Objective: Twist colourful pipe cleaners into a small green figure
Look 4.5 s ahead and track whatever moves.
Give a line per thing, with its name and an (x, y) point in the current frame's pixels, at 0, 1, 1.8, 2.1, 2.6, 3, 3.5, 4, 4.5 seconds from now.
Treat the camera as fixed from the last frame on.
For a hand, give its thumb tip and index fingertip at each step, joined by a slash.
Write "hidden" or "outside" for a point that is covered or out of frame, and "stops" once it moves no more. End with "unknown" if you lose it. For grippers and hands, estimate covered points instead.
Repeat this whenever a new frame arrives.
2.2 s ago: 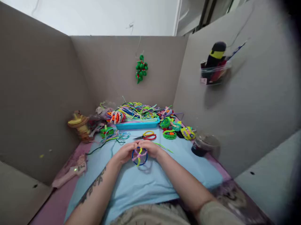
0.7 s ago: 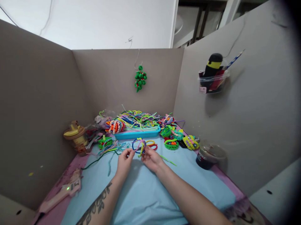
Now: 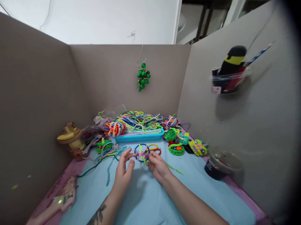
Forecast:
blue, yellow and pink pipe cleaner frame: (142, 153) hidden hidden (130, 151) (130, 153) (129, 151) (125, 149) (124, 147) (108, 147)
lime green pipe cleaner: hidden hidden hidden (150, 101) (138, 121) (136, 160) (133, 158) (134, 168) (138, 161)
right hand: (148, 155)/(149, 156) (160, 128)/(161, 126) (149, 121)/(148, 121) (154, 101)/(152, 102) (143, 120)/(141, 122) (143, 160)/(138, 160) (139, 159)/(135, 159) (141, 171)/(138, 172) (146, 165)/(145, 165)

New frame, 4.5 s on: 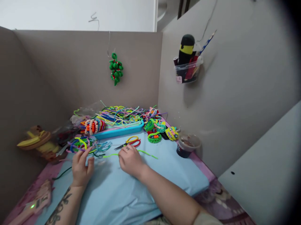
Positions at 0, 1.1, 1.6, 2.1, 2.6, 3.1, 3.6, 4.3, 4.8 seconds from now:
blue, yellow and pink pipe cleaner frame: (81, 147) (96, 144) (103, 142) (105, 142) (101, 143) (107, 148) (116, 151) (111, 151) (96, 155)
lime green pipe cleaner: (113, 155) (114, 158) (118, 156) (118, 157) (117, 154) (121, 152) (120, 154) (120, 155) (103, 153)
left hand: (92, 157)/(91, 148) (104, 152)/(104, 145) (109, 155)/(113, 148) (110, 157)/(115, 151) (109, 157)/(112, 152) (113, 161)/(116, 156) (117, 159)/(118, 155) (115, 160)/(116, 159) (98, 158)/(100, 151)
right hand: (121, 157)/(121, 158) (122, 160)/(120, 160) (126, 158)/(122, 159) (126, 159)/(122, 160) (124, 155)/(121, 156) (126, 153)/(122, 153) (127, 156)/(124, 156) (120, 160)/(118, 152) (106, 156)/(104, 156)

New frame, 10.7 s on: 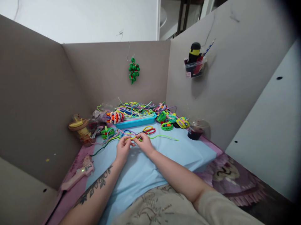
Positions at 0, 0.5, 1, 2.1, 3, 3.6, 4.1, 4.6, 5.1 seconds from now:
blue, yellow and pink pipe cleaner frame: (130, 137) (129, 137) (129, 136) (132, 136) (131, 139) (131, 139) (125, 136) (123, 137) (127, 137)
left hand: (131, 139)/(131, 138) (132, 139)/(130, 138) (132, 141)/(131, 139) (134, 142)/(131, 136) (133, 140)/(132, 136) (132, 139)/(130, 136) (124, 135)/(122, 133) (123, 135)/(121, 133) (126, 136)/(124, 134)
right hand: (134, 139)/(136, 139) (134, 139)/(136, 139) (133, 141)/(134, 139) (139, 137)/(139, 138) (136, 139)/(135, 139) (136, 139)/(134, 138) (141, 135)/(138, 134) stops

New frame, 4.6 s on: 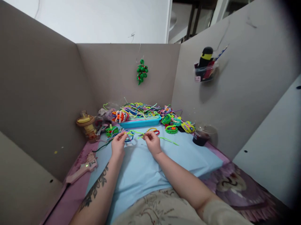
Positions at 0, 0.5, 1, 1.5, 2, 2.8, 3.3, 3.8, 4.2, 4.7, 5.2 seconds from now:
blue, yellow and pink pipe cleaner frame: (128, 136) (132, 136) (135, 137) (137, 138) (137, 138) (138, 137) (138, 138) (137, 138) (135, 136) stops
lime green pipe cleaner: (137, 134) (138, 137) (139, 137) (138, 137) (140, 138) (138, 136) (137, 136) (129, 152) (130, 146) (138, 139) (138, 138)
left hand: (128, 134)/(125, 132) (131, 135)/(128, 133) (132, 136)/(130, 134) (132, 137)/(130, 135) (135, 139)/(133, 136) (136, 138)/(133, 136) (135, 139)/(133, 137) (135, 138)/(132, 136) (134, 137)/(130, 136) (137, 138)/(134, 136) (138, 140)/(136, 138)
right hand: (145, 136)/(144, 135) (145, 135)/(143, 133) (145, 134)/(144, 133) (144, 135)/(144, 134) (140, 140)/(141, 137) (135, 142)/(135, 142) (135, 143)/(134, 142) (133, 151)/(130, 152) (138, 147)/(133, 144) (141, 139)/(139, 139) (141, 139)/(138, 139)

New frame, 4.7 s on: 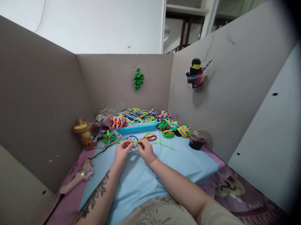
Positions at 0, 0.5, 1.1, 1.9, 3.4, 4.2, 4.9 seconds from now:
lime green pipe cleaner: (135, 144) (135, 144) (135, 145) (135, 146) (129, 154) (136, 144) (136, 142)

